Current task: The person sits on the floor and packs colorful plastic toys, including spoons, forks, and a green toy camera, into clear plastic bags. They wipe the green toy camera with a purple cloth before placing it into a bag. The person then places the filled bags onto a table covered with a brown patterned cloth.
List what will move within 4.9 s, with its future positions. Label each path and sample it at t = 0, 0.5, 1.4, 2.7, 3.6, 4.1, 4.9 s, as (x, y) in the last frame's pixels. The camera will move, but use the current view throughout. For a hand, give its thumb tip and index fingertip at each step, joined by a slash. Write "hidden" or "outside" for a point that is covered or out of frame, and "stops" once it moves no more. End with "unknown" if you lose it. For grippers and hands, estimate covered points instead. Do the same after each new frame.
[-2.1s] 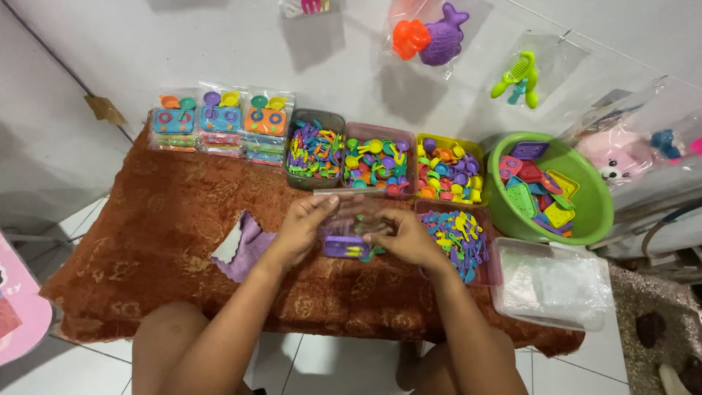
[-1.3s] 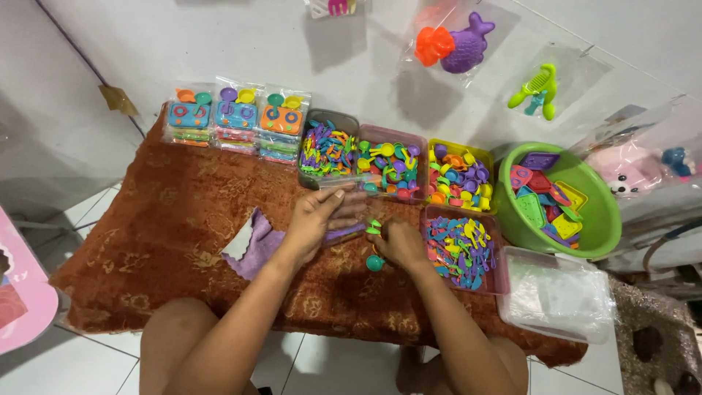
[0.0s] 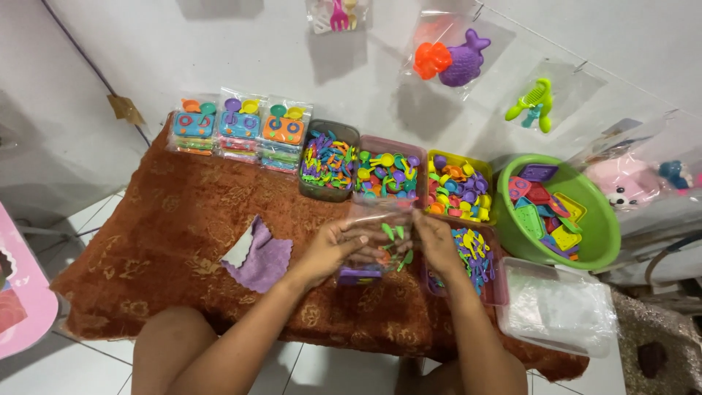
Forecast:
clear plastic bag: (375, 236) (377, 243) (378, 245) (375, 245) (396, 236) (382, 223) (383, 217)
purple toy tray with yellow pieces: (360, 274) (360, 279) (362, 279) (364, 277) (376, 279) (373, 274) (378, 264)
pair of small green toy vegetables: (393, 232) (399, 214) (414, 214) (384, 224) (400, 242) (385, 233) (383, 238)
left hand: (365, 240)/(377, 221) (371, 242)/(379, 232) (376, 238)/(381, 235) (371, 238)/(378, 232) (372, 280)/(387, 268) (368, 268)/(383, 252) (374, 257)/(382, 244)
right hand: (416, 211)/(401, 223) (409, 218)/(411, 205) (418, 221)/(428, 208) (386, 227)/(384, 217) (417, 209)/(411, 200) (395, 224)/(392, 216) (390, 232)/(391, 222)

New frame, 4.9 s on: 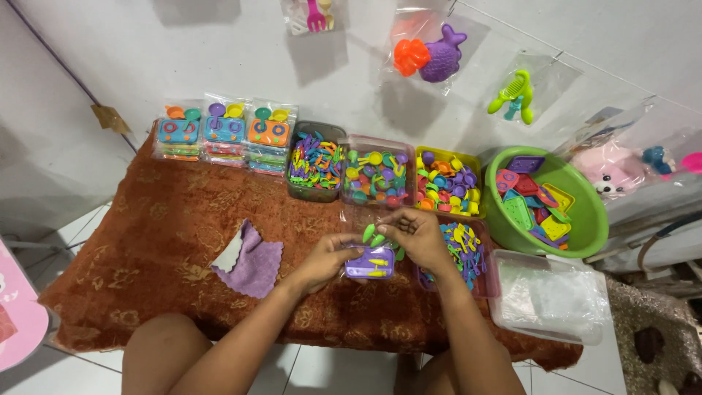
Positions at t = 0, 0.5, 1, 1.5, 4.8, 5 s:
clear plastic bag: (373, 215) (370, 209) (370, 209) (372, 207) (341, 212) (354, 214)
purple toy tray with yellow pieces: (370, 262) (370, 257) (372, 257) (371, 256) (349, 224) (360, 225)
pair of small green toy vegetables: (373, 236) (370, 234) (367, 236) (367, 237) (340, 222) (351, 223)
left hand: (366, 255)/(373, 241) (355, 260)/(372, 237) (354, 259)/(371, 236) (354, 253)/(373, 232) (333, 208)/(342, 202) (344, 211)/(354, 205)

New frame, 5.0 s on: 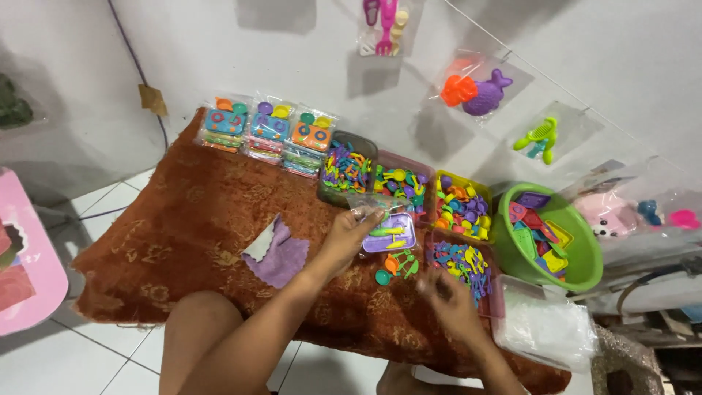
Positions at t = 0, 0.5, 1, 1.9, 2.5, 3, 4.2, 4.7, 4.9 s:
clear plastic bag: (384, 222) (393, 233) (398, 237) (397, 232) (409, 218) (403, 216) (374, 237) (360, 225) (360, 224)
purple toy tray with yellow pieces: (388, 233) (395, 251) (400, 257) (398, 255) (401, 254) (396, 259) (380, 261) (361, 261) (361, 256)
pair of small green toy vegetables: (381, 229) (399, 241) (396, 248) (396, 247) (401, 261) (399, 264) (374, 264) (357, 266) (355, 262)
left hand: (377, 217)/(384, 214) (396, 234)/(394, 230) (384, 250)/(396, 233) (391, 246)/(399, 238) (398, 256)/(399, 244) (394, 252)/(394, 245) (378, 213)/(387, 204) (360, 211)/(367, 199) (361, 213)/(371, 199)
right hand: (418, 289)/(421, 289) (410, 237)/(409, 230) (408, 245)/(408, 238) (414, 239)/(411, 233) (429, 239)/(427, 238) (426, 240)/(433, 231) (401, 244)/(400, 235) (401, 275)/(401, 272) (403, 277)/(402, 269)

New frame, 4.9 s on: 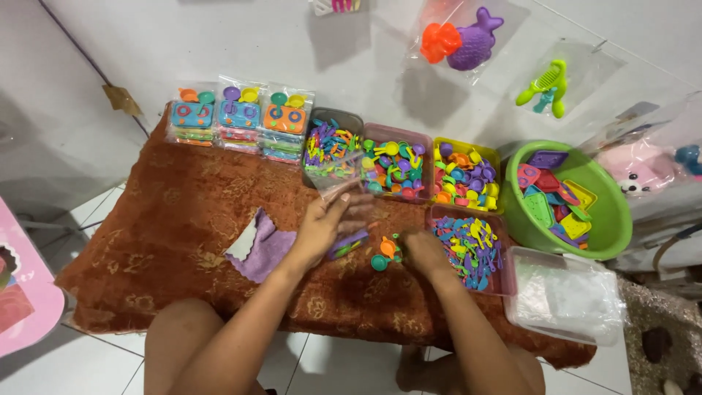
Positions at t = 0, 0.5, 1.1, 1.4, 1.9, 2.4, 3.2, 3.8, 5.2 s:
clear plastic bag: (344, 208) (360, 215) (380, 222) (382, 232) (382, 231) (384, 255) (384, 259) (384, 259) (372, 248)
purple toy tray with yellow pieces: (349, 244) (352, 251) (364, 259) (369, 266) (367, 277) (365, 289) (367, 291) (364, 291) (365, 284)
green toy utensil set: (396, 247) (408, 221) (413, 226) (403, 234) (425, 224) (422, 219) (407, 225) (406, 221) (382, 232)
small orange toy pot: (387, 247) (388, 231) hidden hidden hidden hidden hidden hidden hidden
left hand: (344, 196)/(355, 180) (365, 209)/(376, 193) (379, 217)/(388, 189) (383, 221)/(393, 207) (387, 231)/(395, 223) (392, 257)/(398, 242) (394, 257)/(398, 240) (390, 257)/(397, 235) (380, 236)/(384, 215)
right hand: (406, 256)/(405, 247) (420, 222)/(415, 213) (416, 223)/(416, 223) (402, 232)/(404, 228) (439, 219)/(431, 222) (436, 216)/(427, 215) (416, 216)/(410, 215) (418, 215)/(412, 212) (401, 226)/(403, 204)

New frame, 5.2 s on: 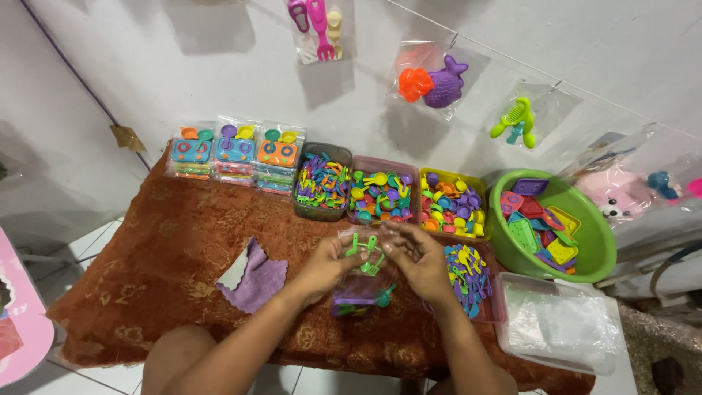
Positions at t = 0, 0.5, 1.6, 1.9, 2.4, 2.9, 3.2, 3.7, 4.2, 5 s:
clear plastic bag: (360, 270) (361, 266) (363, 264) (363, 263) (364, 267) (361, 260) (358, 253) (377, 232) (399, 285) (396, 391)
purple toy tray with yellow pieces: (353, 305) (353, 294) (352, 291) (353, 291) (352, 292) (354, 286) (353, 279) (353, 270) (368, 352) outside
pair of small green toy vegetables: hidden hidden hidden hidden hidden hidden hidden hidden (358, 349) outside
green toy utensil set: (366, 253) (367, 253) (363, 250) (364, 251) (368, 264) (364, 249) (358, 243) (386, 222) (416, 260) outside
left hand: (367, 258)/(371, 239) (368, 256)/(371, 236) (371, 264)/(370, 243) (372, 268)/(374, 246) (375, 272)/(380, 252) (366, 250)/(367, 230) (363, 243)/(363, 214) (365, 288)/(368, 250) (373, 337)/(389, 310) outside
right hand: (386, 248)/(388, 227) (385, 243)/(385, 236) (389, 244)/(390, 242) (387, 245)/(388, 247) (385, 253)/(388, 256) (370, 268)/(376, 226) (355, 270)/(349, 254) (371, 252)/(366, 242) (408, 280)/(400, 260) (413, 379)/(415, 368)

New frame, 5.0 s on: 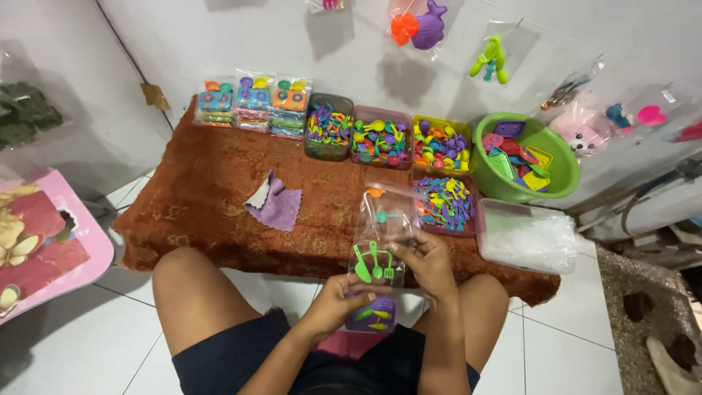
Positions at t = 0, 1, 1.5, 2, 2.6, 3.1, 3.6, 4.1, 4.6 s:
clear plastic bag: (381, 256) (384, 255) (382, 248) (384, 248) (380, 248) (378, 253) (373, 241) (370, 244) (378, 245)
purple toy tray with yellow pieces: (371, 315) (375, 314) (374, 305) (374, 304) (371, 304) (372, 309) (368, 298) (363, 300) (369, 298)
pair of small green toy vegetables: (363, 314) (367, 314) (364, 303) (366, 301) (363, 302) (366, 306) (361, 296) stops
left hand: (372, 299)/(382, 286) (373, 297)/(381, 284) (364, 301)/(374, 286) (364, 301)/(372, 285) (361, 296)/(370, 279) (361, 297)/(371, 280) (354, 289)/(359, 274) (352, 283)/(356, 273) (352, 281)/(360, 276)
right hand: (394, 249)/(395, 241) (392, 249)/(392, 237) (393, 251)/(394, 241) (392, 248)/(397, 243) (386, 252)/(391, 247) (376, 254)/(385, 245) (382, 250)/(384, 243) stops

